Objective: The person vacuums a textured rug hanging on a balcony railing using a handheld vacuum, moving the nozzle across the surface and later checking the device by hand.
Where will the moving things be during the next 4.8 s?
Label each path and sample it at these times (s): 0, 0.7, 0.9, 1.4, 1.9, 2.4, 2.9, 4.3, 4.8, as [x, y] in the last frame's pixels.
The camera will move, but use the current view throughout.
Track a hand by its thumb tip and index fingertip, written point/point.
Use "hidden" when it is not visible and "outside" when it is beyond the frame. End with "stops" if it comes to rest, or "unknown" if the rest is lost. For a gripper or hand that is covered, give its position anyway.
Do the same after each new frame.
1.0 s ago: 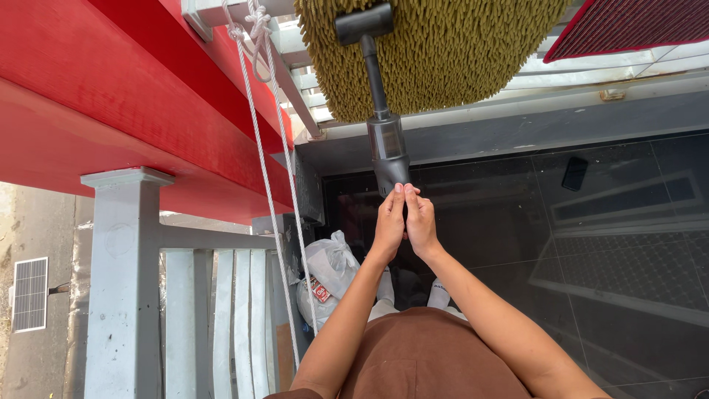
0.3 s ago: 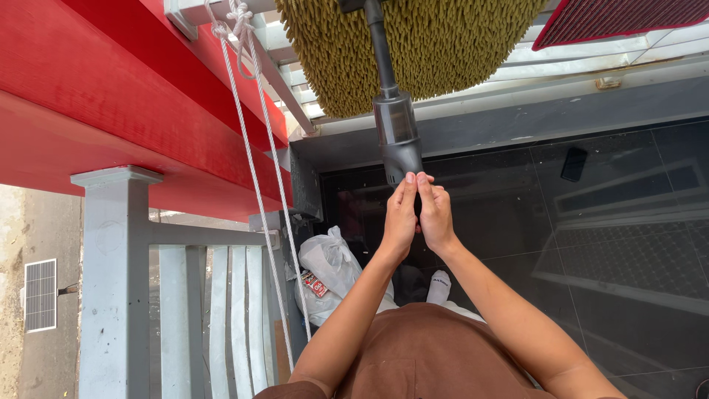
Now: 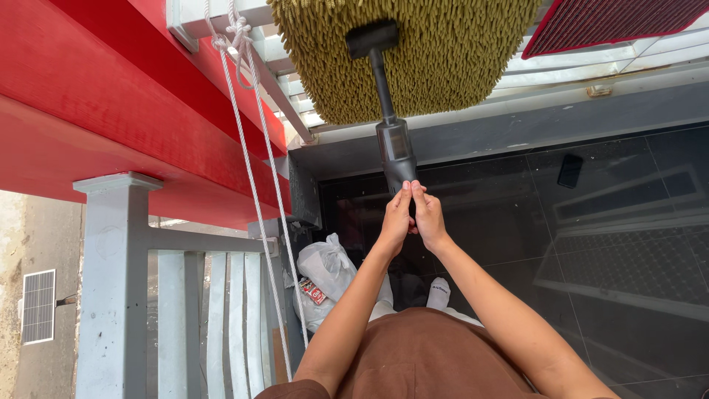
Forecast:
dark gray handheld vacuum: [392, 133] [397, 109] [399, 126] [405, 139] [414, 125] [424, 120] [423, 130] [429, 107] [418, 148]
left hand: [405, 183]/[425, 191] [411, 169]/[431, 172] [415, 178]/[432, 185] [418, 195]/[437, 203] [425, 178]/[442, 186] [435, 182]/[453, 189] [448, 183]/[445, 197] [440, 173]/[457, 178] [425, 193]/[442, 202]
right hand: [417, 182]/[404, 206] [426, 164]/[409, 193] [426, 175]/[411, 200] [428, 196]/[415, 220] [437, 176]/[421, 199] [447, 183]/[430, 209] [439, 179]/[430, 205] [452, 171]/[435, 193] [435, 189]/[422, 214]

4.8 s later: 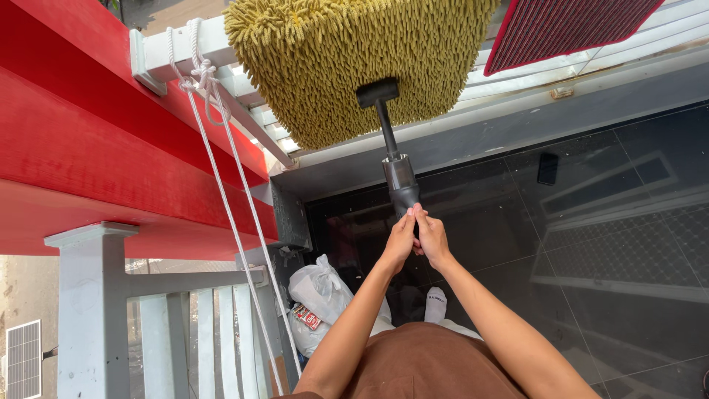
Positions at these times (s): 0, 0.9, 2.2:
dark gray handheld vacuum: [397, 166] [419, 137] [449, 117]
left hand: [409, 209]/[428, 215] [438, 185]/[452, 188] [465, 177]/[479, 184]
right hand: [418, 205]/[409, 230] [447, 180]/[436, 206] [474, 175]/[461, 203]

